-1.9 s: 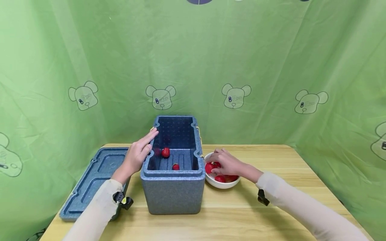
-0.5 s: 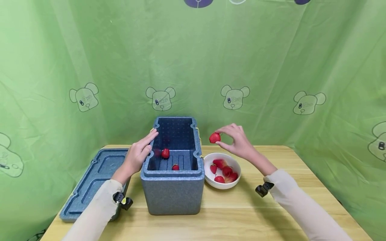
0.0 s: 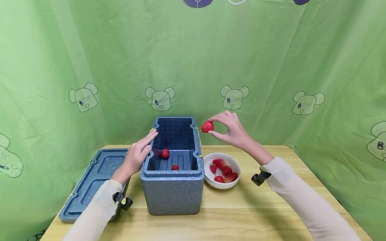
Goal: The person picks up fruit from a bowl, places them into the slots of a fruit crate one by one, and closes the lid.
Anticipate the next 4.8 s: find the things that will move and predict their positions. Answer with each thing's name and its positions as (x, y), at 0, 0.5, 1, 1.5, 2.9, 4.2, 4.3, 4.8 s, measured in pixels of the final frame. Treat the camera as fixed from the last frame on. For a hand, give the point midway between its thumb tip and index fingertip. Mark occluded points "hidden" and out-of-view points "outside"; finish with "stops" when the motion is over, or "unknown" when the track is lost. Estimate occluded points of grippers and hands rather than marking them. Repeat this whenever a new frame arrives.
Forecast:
round red strawberry with green cap: (207, 127) (190, 129) (177, 139) (170, 145) (185, 162) stops
right hand: (218, 127) (200, 129) (187, 138) (180, 145) (179, 146) (211, 136) (214, 136) (225, 143)

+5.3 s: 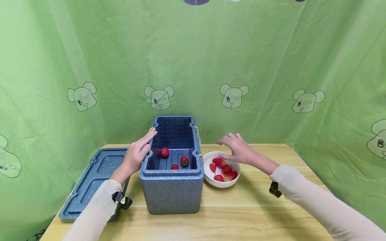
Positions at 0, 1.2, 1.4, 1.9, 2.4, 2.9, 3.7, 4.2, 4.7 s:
large elongated strawberry: (219, 162) (219, 162) (219, 162) (219, 162) (217, 163) (216, 163) (212, 156) (213, 148) (216, 135)
right hand: (227, 150) (227, 162) (227, 162) (227, 163) (227, 164) (226, 163) (222, 156) (223, 148) (226, 136)

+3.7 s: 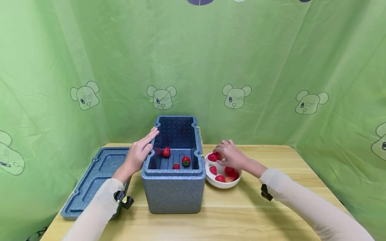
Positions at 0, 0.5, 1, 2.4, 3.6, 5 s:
large elongated strawberry: (214, 157) (215, 148) (218, 136) (185, 129) (172, 150) hidden
right hand: (224, 157) (225, 149) (228, 137) (196, 130) (182, 150) (181, 150)

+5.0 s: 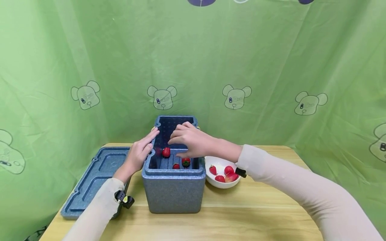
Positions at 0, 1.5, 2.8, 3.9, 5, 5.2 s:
small pointed strawberry: (213, 170) (213, 170) (213, 170) (212, 169) (216, 156) (217, 151)
right hand: (182, 150) (220, 141) (220, 167) (221, 170) (224, 155) (225, 150)

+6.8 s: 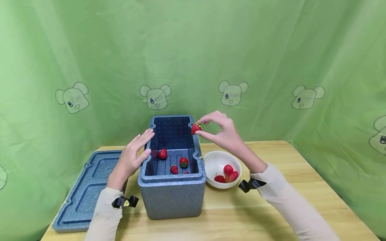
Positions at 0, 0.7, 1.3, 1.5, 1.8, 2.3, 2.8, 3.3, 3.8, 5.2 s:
small pointed strawberry: (196, 129) (180, 135) (177, 139) (177, 141) (178, 141) (174, 163) stops
plump red strawberry: (220, 179) (220, 179) (220, 179) (220, 179) (220, 179) (220, 179) (220, 179) (220, 179) (220, 179) (216, 172)
right hand: (207, 129) (189, 136) (186, 142) (186, 143) (187, 143) (188, 136) (204, 129) (218, 143) (223, 168) (222, 173)

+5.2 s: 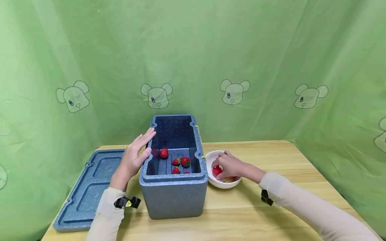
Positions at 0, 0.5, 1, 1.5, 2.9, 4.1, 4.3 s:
plump red strawberry: (217, 171) (216, 168) (218, 153) (216, 133) (179, 138) hidden hidden
right hand: (224, 173) (223, 168) (225, 153) (225, 134) (187, 138) stops

